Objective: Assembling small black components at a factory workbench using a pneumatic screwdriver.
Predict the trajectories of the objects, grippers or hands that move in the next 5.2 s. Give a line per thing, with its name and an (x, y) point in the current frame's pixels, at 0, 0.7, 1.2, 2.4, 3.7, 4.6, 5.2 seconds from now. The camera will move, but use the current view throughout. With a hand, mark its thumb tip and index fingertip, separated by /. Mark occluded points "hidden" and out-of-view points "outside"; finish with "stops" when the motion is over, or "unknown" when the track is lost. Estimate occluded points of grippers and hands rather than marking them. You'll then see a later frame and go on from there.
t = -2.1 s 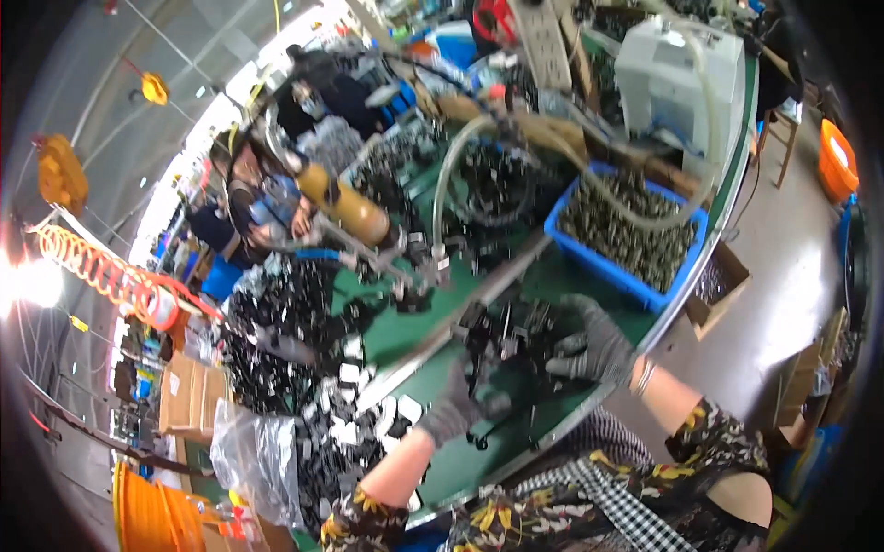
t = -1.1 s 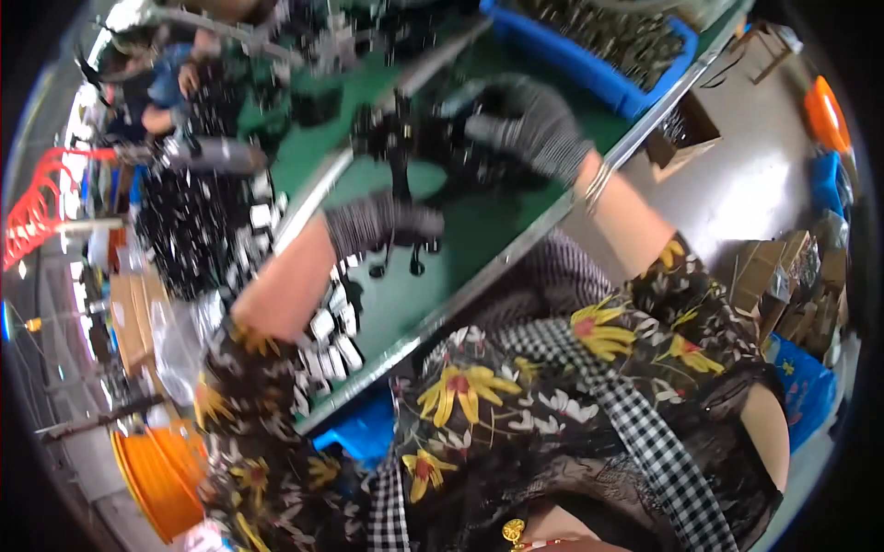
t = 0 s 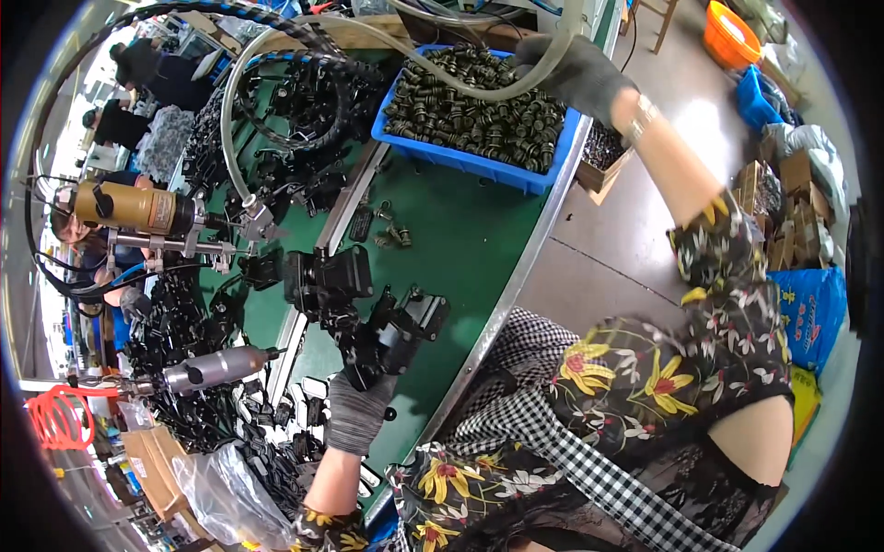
bunch of black brake lever assemblies: (362, 315) (344, 341) (317, 393) (323, 394) (316, 389) (354, 349) (336, 338)
brass-coloured banjo bolt: hidden hidden (338, 332) (360, 320) (374, 315) (432, 260) (395, 256)
left hand: (393, 378)/(386, 361) (376, 395)/(357, 364) (330, 412)/(352, 379) (328, 411)/(353, 382) (358, 407)/(364, 378) (379, 393)/(365, 360) (367, 383)/(361, 362)
right hand: (517, 67)/(514, 61) (593, 74)/(577, 49) (354, 334)/(336, 308) (352, 315)/(360, 289) (375, 325)/(385, 301) (448, 130)/(446, 111) (383, 155)/(361, 144)

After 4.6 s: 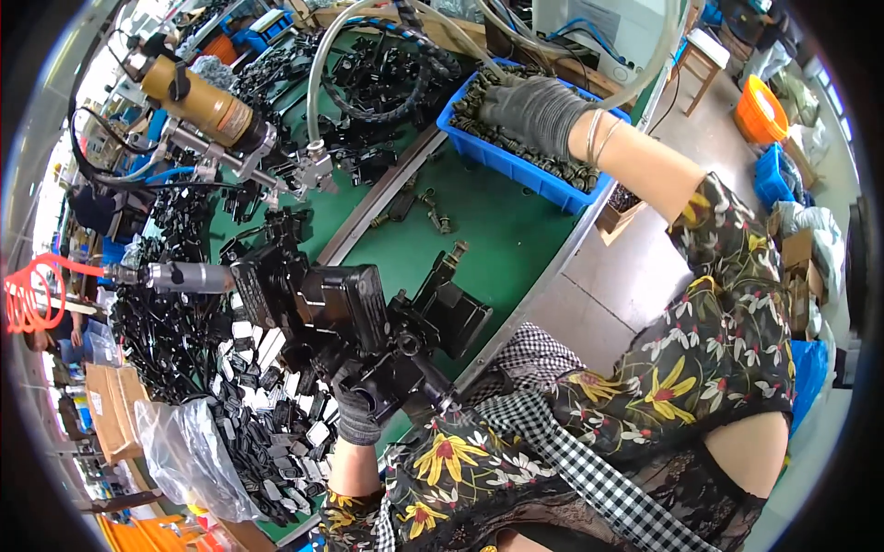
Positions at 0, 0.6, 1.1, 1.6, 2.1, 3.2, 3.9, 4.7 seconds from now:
bunch of black brake lever assemblies: (362, 324) (353, 306) (396, 334) (413, 352) (424, 355) (386, 327) (371, 328) (418, 344)
brass-coloured banjo bolt: (457, 253) (432, 237) (509, 294) (522, 313) (523, 318) (489, 283) (462, 274) (530, 313)
brass-coloured banjo bolt: hidden (438, 123) (297, 237) (334, 250) (371, 248) (326, 213) (296, 215) (340, 207)
left hand: (380, 371)/(368, 338) (374, 357)/(372, 335) (395, 389)/(389, 361) (408, 408)/(403, 383) (412, 411)/(400, 372) (354, 383)/(366, 358) (377, 388)/(367, 355) (401, 405)/(400, 374)
right hand: (505, 135)/(505, 118) (462, 134)/(446, 119) (309, 233)/(290, 216) (347, 243)/(331, 226) (359, 230)/(361, 211) (489, 111)/(469, 107) (440, 121)/(425, 105) (370, 284)/(342, 275)

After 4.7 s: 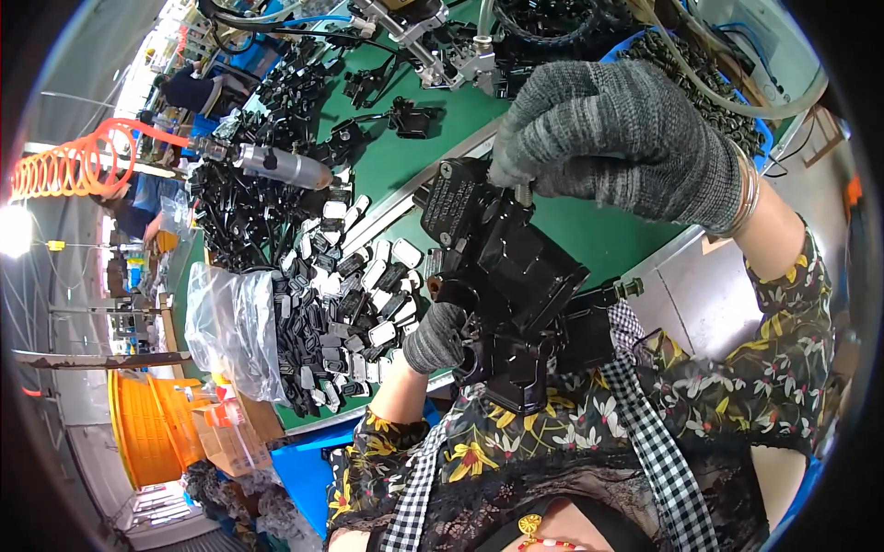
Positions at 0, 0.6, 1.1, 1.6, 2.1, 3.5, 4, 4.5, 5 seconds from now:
bunch of black brake lever assemblies: (514, 276) (513, 278) (516, 275) (518, 274) (523, 268) (481, 233) (449, 226) stops
brass-coloured banjo bolt: (630, 288) (618, 274) (602, 262) (597, 258) (596, 253) (564, 192) hidden hidden hidden
brass-coloured banjo bolt: (483, 113) (519, 120) (520, 126) (521, 130) (516, 133) (437, 105) (413, 104) (415, 103) (402, 103)
brass-coloured banjo bolt: (524, 193) (543, 190) (539, 213) (548, 212) (549, 203) (459, 145) (418, 128) stops
brass-coloured banjo bolt: hidden hidden hidden hidden hidden (567, 113) (504, 210) (496, 215) (492, 206)
left hand: (474, 332)/(486, 300) (472, 332)/(481, 302) (480, 324)/(481, 303) (489, 318)/(490, 299) (494, 315)/(496, 291) (475, 296)/(462, 260) (469, 269)/(469, 234) (467, 265)/(467, 233) (462, 277)/(465, 240)
right hand: (543, 189)/(521, 168) (544, 205)/(544, 174) (550, 198)/(539, 172) (541, 191)/(550, 185) (557, 197)/(575, 200) (576, 96)/(559, 73) (520, 216)/(510, 189) (515, 230)/(500, 194) (501, 213)/(516, 186)

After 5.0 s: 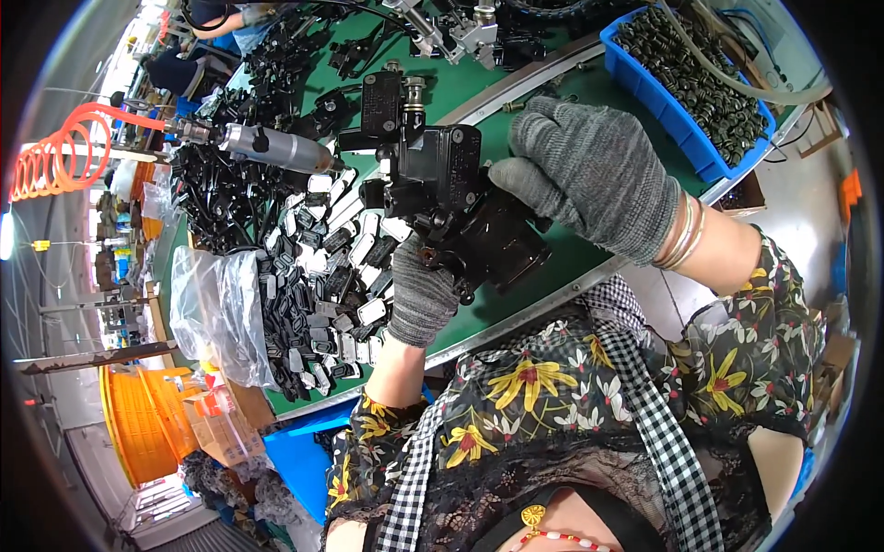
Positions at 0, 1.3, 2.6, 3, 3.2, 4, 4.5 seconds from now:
bunch of black brake lever assemblies: (445, 193) (390, 241) (211, 208) (237, 157) (230, 181) (217, 187) (223, 185)
brass-coloured banjo bolt: (413, 91) (318, 137) hidden hidden hidden hidden hidden
brass-coloured banjo bolt: (493, 171) (350, 275) hidden hidden hidden hidden hidden
left hand: (455, 249)/(458, 210) (404, 262)/(426, 242) (209, 194)/(210, 190) (224, 167)/(199, 159) (225, 178)/(201, 168) (206, 262)/(186, 257) (222, 212)/(204, 198)
right hand: (503, 179)/(519, 150) (559, 117)/(526, 86) (550, 241)/(550, 229) (573, 229)/(575, 214) (568, 226)/(570, 212) (581, 227)/(579, 215) (578, 224)/(583, 212)

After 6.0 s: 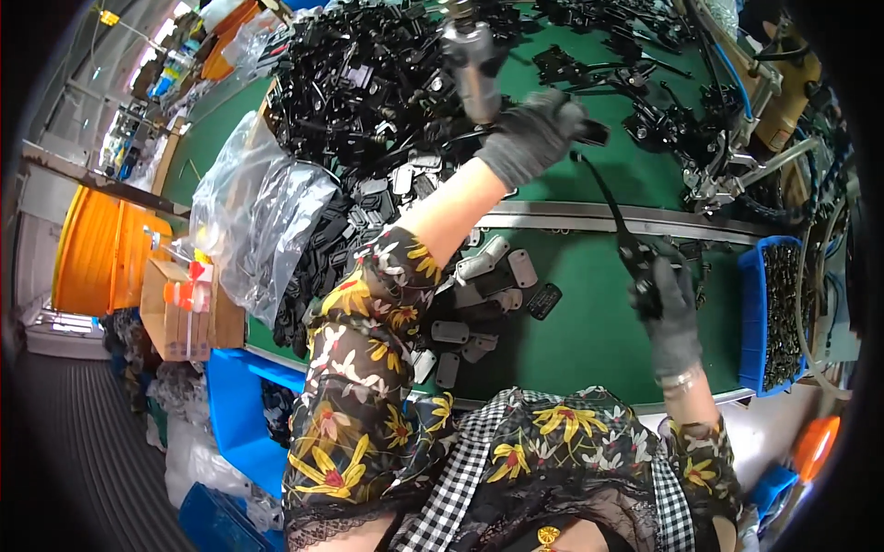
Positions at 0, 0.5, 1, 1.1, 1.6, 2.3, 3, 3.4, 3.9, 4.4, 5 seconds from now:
black brake lever assembly: (641, 265) (659, 317) stops
black brake lever assembly: (583, 131) (656, 271) (629, 276) stops
black brake lever assembly: (562, 66) (556, 65) (550, 63) (563, 64) (568, 121) (671, 272) (599, 222) (605, 216) (611, 207) (612, 217) (625, 228)
left hand: (571, 133)/(577, 109) (639, 285)/(649, 247) (606, 98)/(581, 61) (600, 91)/(584, 51) (612, 119)/(597, 95) (602, 185)/(620, 177) (541, 318)/(543, 258) (540, 304)/(531, 277) (540, 314)/(528, 287) (504, 238)/(485, 218) (501, 232)/(499, 213)
right hand: (667, 257)/(654, 247) (670, 305)/(672, 285) (675, 345)/(697, 322) (671, 360)/(695, 338) (666, 348)/(682, 333) (656, 286)/(681, 243) (607, 213)/(605, 181) (613, 203)/(615, 179) (618, 192)/(618, 176) (617, 193)/(617, 191) (625, 198)/(624, 203)

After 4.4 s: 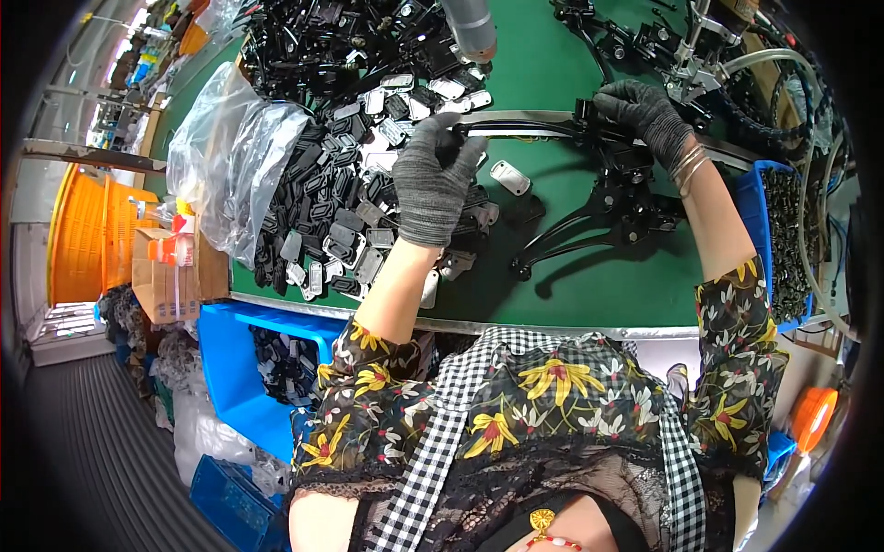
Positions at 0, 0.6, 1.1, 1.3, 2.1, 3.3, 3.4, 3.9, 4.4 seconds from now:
black brake lever assembly: (591, 121) (607, 135) (606, 128) (605, 126) (630, 154) (646, 154) stops
small white plastic plate: (510, 177) (510, 177) (510, 177) (510, 177) (540, 190) (530, 224) (526, 220) (507, 209) (571, 166)
black rubber diaphragm: hidden hidden hidden hidden hidden hidden hidden (302, 183) (571, 158)
left hand: (475, 143)/(452, 123) (471, 135)/(468, 118) (483, 109)/(473, 89) (483, 108)/(475, 85) (528, 226)/(541, 192) (417, 191)/(404, 167) (426, 199)/(414, 173) (319, 191)/(312, 178) (542, 169)/(557, 137)
right hand: (595, 99)/(596, 101) (606, 107)/(606, 115) (601, 99)/(601, 113) (605, 93)/(603, 113) (651, 154)/(662, 131) (563, 212)/(557, 195) (559, 212)/(555, 197) (541, 198)/(538, 181) (585, 148)/(570, 148)

